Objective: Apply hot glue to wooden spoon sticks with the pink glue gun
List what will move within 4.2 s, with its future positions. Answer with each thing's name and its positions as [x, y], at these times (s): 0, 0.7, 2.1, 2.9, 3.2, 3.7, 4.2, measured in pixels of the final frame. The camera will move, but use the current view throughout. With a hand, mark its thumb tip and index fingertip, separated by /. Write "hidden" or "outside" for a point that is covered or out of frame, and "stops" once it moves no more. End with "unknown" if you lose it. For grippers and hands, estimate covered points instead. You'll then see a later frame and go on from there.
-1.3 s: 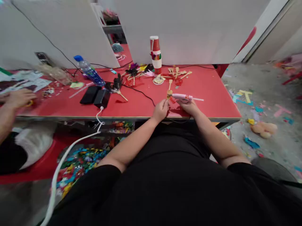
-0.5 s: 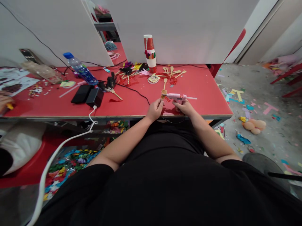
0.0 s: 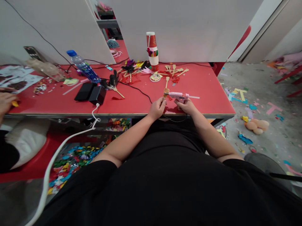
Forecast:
pink hot glue gun: [178, 95] [179, 96] [174, 121] [173, 124] stops
wooden spoon stick with golden-brown head: [166, 93] [166, 93] [152, 115] stops
left hand: [166, 100]/[165, 105] [166, 100]/[165, 105] [152, 125]/[151, 134] [149, 125]/[151, 133] stops
right hand: [171, 100]/[177, 105] [171, 101]/[177, 104] [160, 125]/[169, 126] [159, 128]/[168, 129] stops

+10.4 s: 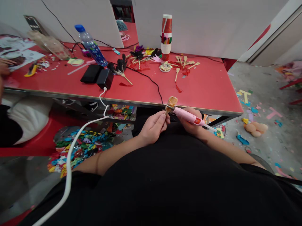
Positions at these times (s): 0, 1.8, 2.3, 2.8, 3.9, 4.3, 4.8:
pink hot glue gun: hidden [183, 116] [185, 117] [188, 118] [190, 114] [189, 113] [187, 113]
left hand: [167, 112]/[168, 122] [163, 116]/[164, 126] [164, 116]/[166, 124] [165, 114]/[165, 122] [167, 117]/[167, 126] stops

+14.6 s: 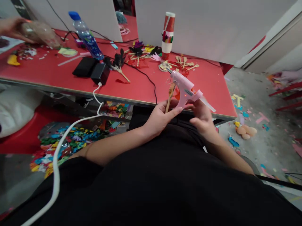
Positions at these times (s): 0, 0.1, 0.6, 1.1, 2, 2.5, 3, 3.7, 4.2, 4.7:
pink hot glue gun: [185, 87] [193, 90] [197, 106] [197, 110] [201, 111] [201, 111] [207, 107] [205, 106] [202, 109] [199, 108]
wooden spoon stick with golden-brown head: [170, 98] [176, 98] [178, 94] [180, 99] [183, 100] [182, 101] [182, 99] [183, 100] [182, 101] [181, 102]
left hand: [187, 108]/[180, 104] [192, 111]/[184, 105] [183, 104]/[177, 113] [180, 109]/[175, 118] [180, 112]/[178, 119] [178, 113]/[176, 120] [180, 111]/[179, 118] [180, 110]/[178, 118] [180, 111]/[178, 118] [178, 112]/[176, 119]
right hand: [178, 113]/[180, 97] [180, 103]/[178, 96] [183, 110]/[188, 114] [184, 109]/[188, 112] [189, 108]/[194, 112] [187, 109]/[194, 114] [192, 105]/[196, 112] [189, 105]/[196, 111] [189, 106]/[194, 111] [187, 107]/[194, 112]

